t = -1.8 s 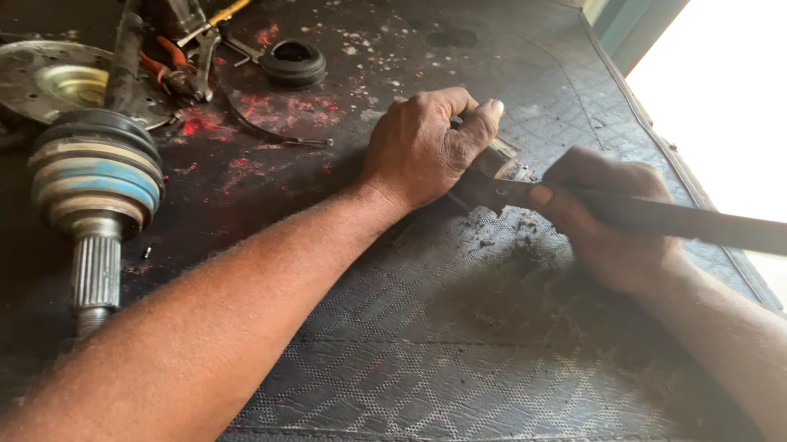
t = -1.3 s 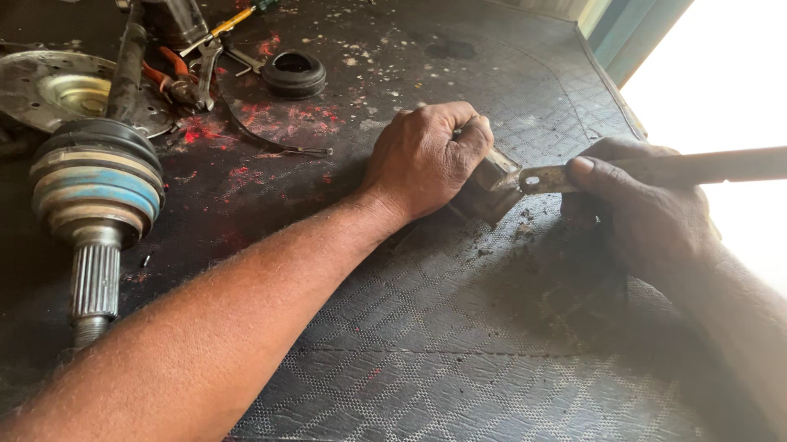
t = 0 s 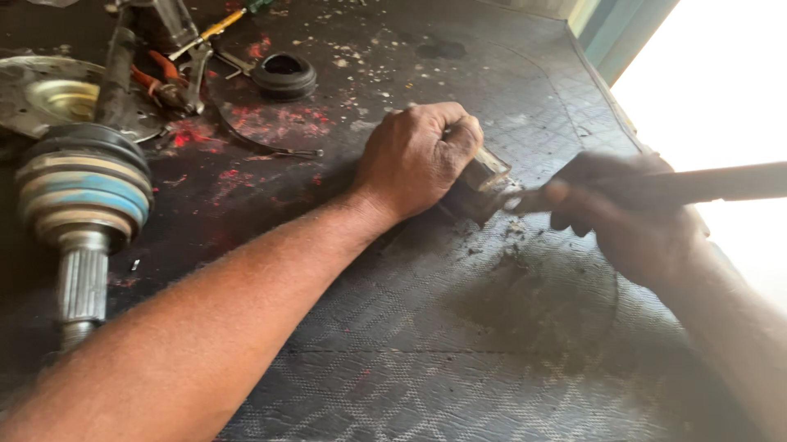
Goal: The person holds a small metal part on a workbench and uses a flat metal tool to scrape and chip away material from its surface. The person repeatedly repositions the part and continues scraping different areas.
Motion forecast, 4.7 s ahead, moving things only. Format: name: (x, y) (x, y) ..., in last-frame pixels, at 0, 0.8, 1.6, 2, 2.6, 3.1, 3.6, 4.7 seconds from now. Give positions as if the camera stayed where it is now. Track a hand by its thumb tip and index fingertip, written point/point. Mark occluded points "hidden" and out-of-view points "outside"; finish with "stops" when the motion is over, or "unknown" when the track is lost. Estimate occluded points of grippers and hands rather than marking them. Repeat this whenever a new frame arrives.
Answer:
long flat metal blade: (652, 189) (655, 177) (649, 169) (651, 172) (647, 174) (640, 195) (638, 188) (634, 191)
left hand: (477, 121)/(471, 144) (477, 119)/(469, 143) (467, 117)/(477, 134) (456, 112)/(471, 120) (454, 110)/(467, 121) (459, 109)/(468, 123) (480, 109)/(465, 132) (491, 115)/(471, 134)
right hand: (543, 189)/(546, 203) (543, 181)/(545, 200) (567, 162)/(559, 180) (567, 162)/(558, 184) (551, 167)/(546, 189) (537, 184)/(543, 205) (536, 179)/(545, 213) (531, 177)/(542, 202)

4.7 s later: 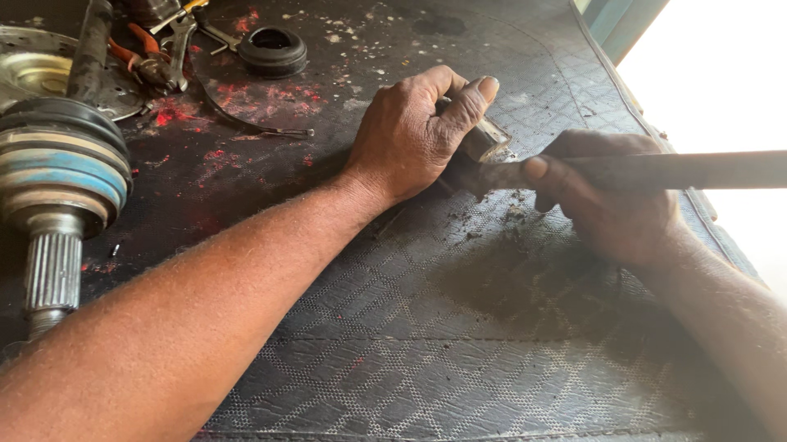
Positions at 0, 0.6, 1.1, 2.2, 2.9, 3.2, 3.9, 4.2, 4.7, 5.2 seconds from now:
small grimy metal joint housing: (477, 147) (473, 148) (446, 142) (447, 146) (463, 151) (468, 157) (462, 144) stops
long flat metal blade: (639, 172) (642, 161) (677, 159) (653, 175) outside (628, 5) (592, 102) (570, 115) (565, 97) (538, 119)
left hand: (492, 90)/(470, 112) (484, 88)/(463, 115) (449, 86)/(454, 83) (472, 107)/(482, 68) (484, 96)/(492, 78) (481, 98)/(497, 79) (465, 94)/(483, 71) (459, 89)/(474, 63) stops
right hand: (532, 157)/(543, 184) (548, 137)/(547, 168) (530, 123)/(529, 135) (494, 188)/(504, 173) outside outside/(590, 30) outside/(668, 51) outside/(651, 66) outside/(652, 34) outside

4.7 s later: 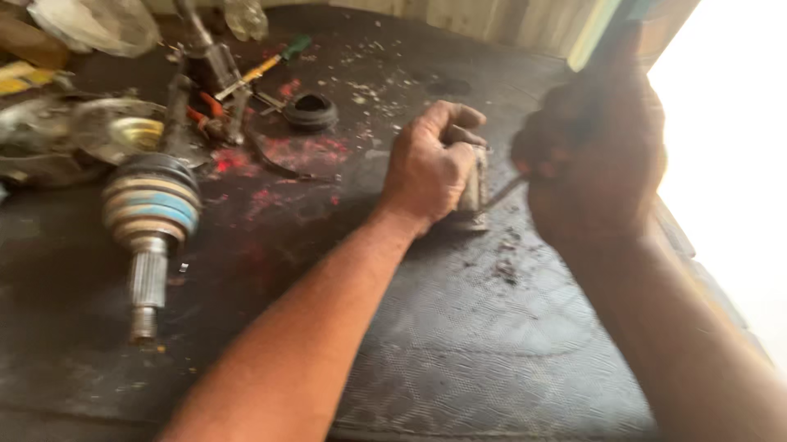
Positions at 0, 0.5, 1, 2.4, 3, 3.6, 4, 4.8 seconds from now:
small grimy metal joint housing: (469, 187) (468, 188) (467, 187) (473, 182) (472, 182) (455, 163) (439, 154) (429, 136)
long flat metal blade: (541, 160) (523, 175) (546, 145) (531, 171) (536, 174) (584, 149) (561, 292) (532, 254)
left hand: (464, 148)/(477, 124) (463, 147)/(477, 122) (470, 148)/(478, 121) (472, 143)/(481, 118) (467, 147)/(480, 119) (444, 133)/(452, 103) (425, 119)/(428, 90) (411, 97)/(403, 60)
right hand: (641, 41)/(603, 115) (620, 52)/(601, 80) (607, 81)/(611, 117) (527, 113)/(552, 98) (534, 78)/(520, 100) (676, 59)/(631, 67) (589, 296)/(565, 276) (558, 259)/(549, 252)

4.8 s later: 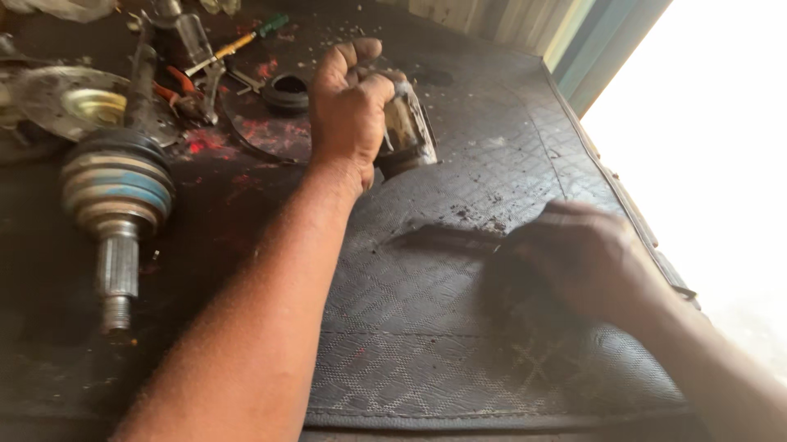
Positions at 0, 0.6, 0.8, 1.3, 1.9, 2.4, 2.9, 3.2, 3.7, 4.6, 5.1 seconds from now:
small grimy metal joint housing: (403, 126) (410, 124) (410, 129) (431, 159) (440, 178) stops
long flat metal blade: (498, 244) (524, 195) (510, 250) (506, 180) (532, 188) (518, 186) (505, 180) (630, 146) (550, 109) (615, 184) (618, 178)
left hand: (386, 85)/(379, 47) (387, 79)/(382, 36) (390, 87)/(385, 45) (427, 125)/(431, 85) (441, 138)/(446, 100) (442, 129)/(447, 117) (443, 126)/(444, 114) (442, 136)/(445, 119) (444, 143)/(454, 113) stops
right hand: (522, 249)/(514, 243) (539, 206)/(528, 203) (537, 235)/(527, 230) (531, 184)/(525, 178) (555, 192)/(547, 193) (569, 169)/(541, 163) (540, 177)/(533, 170) (642, 104)/(621, 122) (521, 165)/(532, 152) (488, 196)/(479, 187) (485, 192)/(483, 180)

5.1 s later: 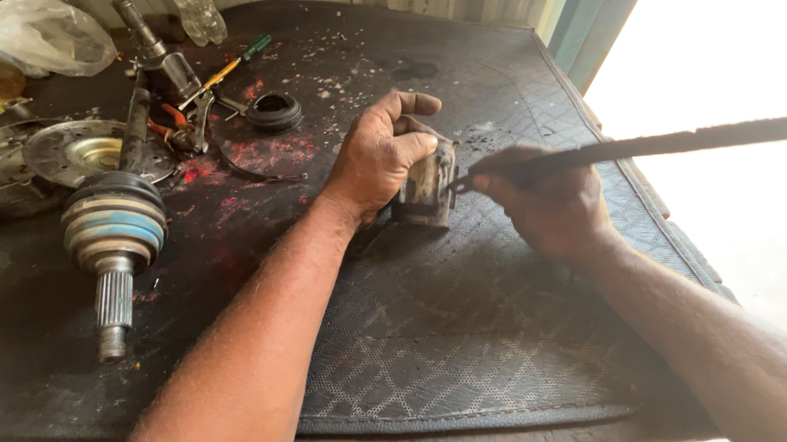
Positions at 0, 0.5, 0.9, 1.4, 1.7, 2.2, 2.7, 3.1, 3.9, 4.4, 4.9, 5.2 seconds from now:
small grimy metal joint housing: (427, 179) (426, 177) (426, 175) (427, 177) (426, 177) (427, 179) (426, 177) (427, 177) (427, 175) (427, 177) (423, 156) (428, 169)
long flat metal blade: (615, 150) (614, 121) (607, 108) (594, 101) (586, 101) (576, 117) (576, 108) (585, 116) (609, 120) (580, 96) (592, 99) (605, 103)
left hand: (428, 140)/(436, 108) (424, 137)/(436, 125) (424, 137)/(439, 131) (425, 137)/(440, 130) (425, 137)/(439, 130) (423, 138)/(439, 132) (426, 136)/(439, 130) (425, 137)/(438, 131) (427, 136)/(439, 131) (426, 139)/(438, 131) (457, 164)/(417, 120) (441, 181)/(426, 111)
right hand: (475, 183)/(474, 171) (471, 174)/(469, 157) (469, 169)/(466, 154) (471, 168)/(470, 154) (470, 172)/(468, 159) (475, 185)/(469, 174) (473, 176)/(468, 172) (469, 186)/(466, 172) (469, 157)/(466, 141) (471, 164)/(466, 151) (471, 169)/(468, 160) (485, 161)/(476, 154)

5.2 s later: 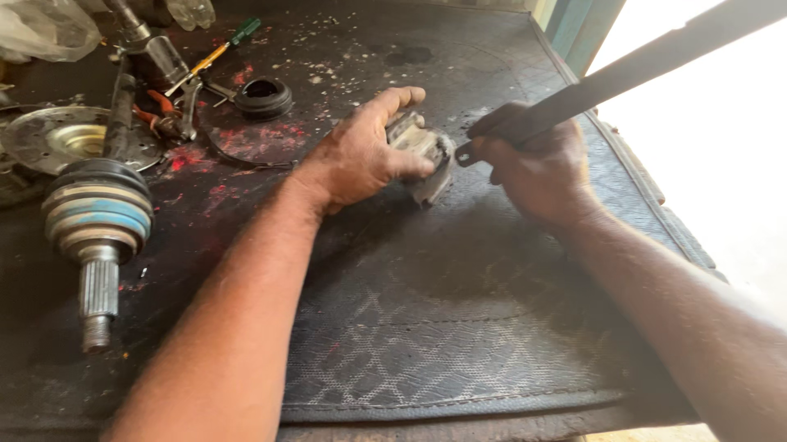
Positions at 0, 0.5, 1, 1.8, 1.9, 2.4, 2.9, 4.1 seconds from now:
long flat metal blade: (603, 85) (599, 93) (605, 111) (594, 119) (593, 133) (593, 109) (580, 115) (579, 118)
left hand: (435, 166)/(420, 95) (424, 165)/(415, 110) (424, 166)/(417, 110) (436, 146)/(425, 113) stops
right hand: (480, 146)/(471, 138) (466, 171)/(461, 160) (478, 170)/(473, 160) (491, 166)/(493, 152) (485, 176)/(487, 155) (519, 157)/(510, 136) (510, 152)/(506, 133) (481, 172)/(475, 153)

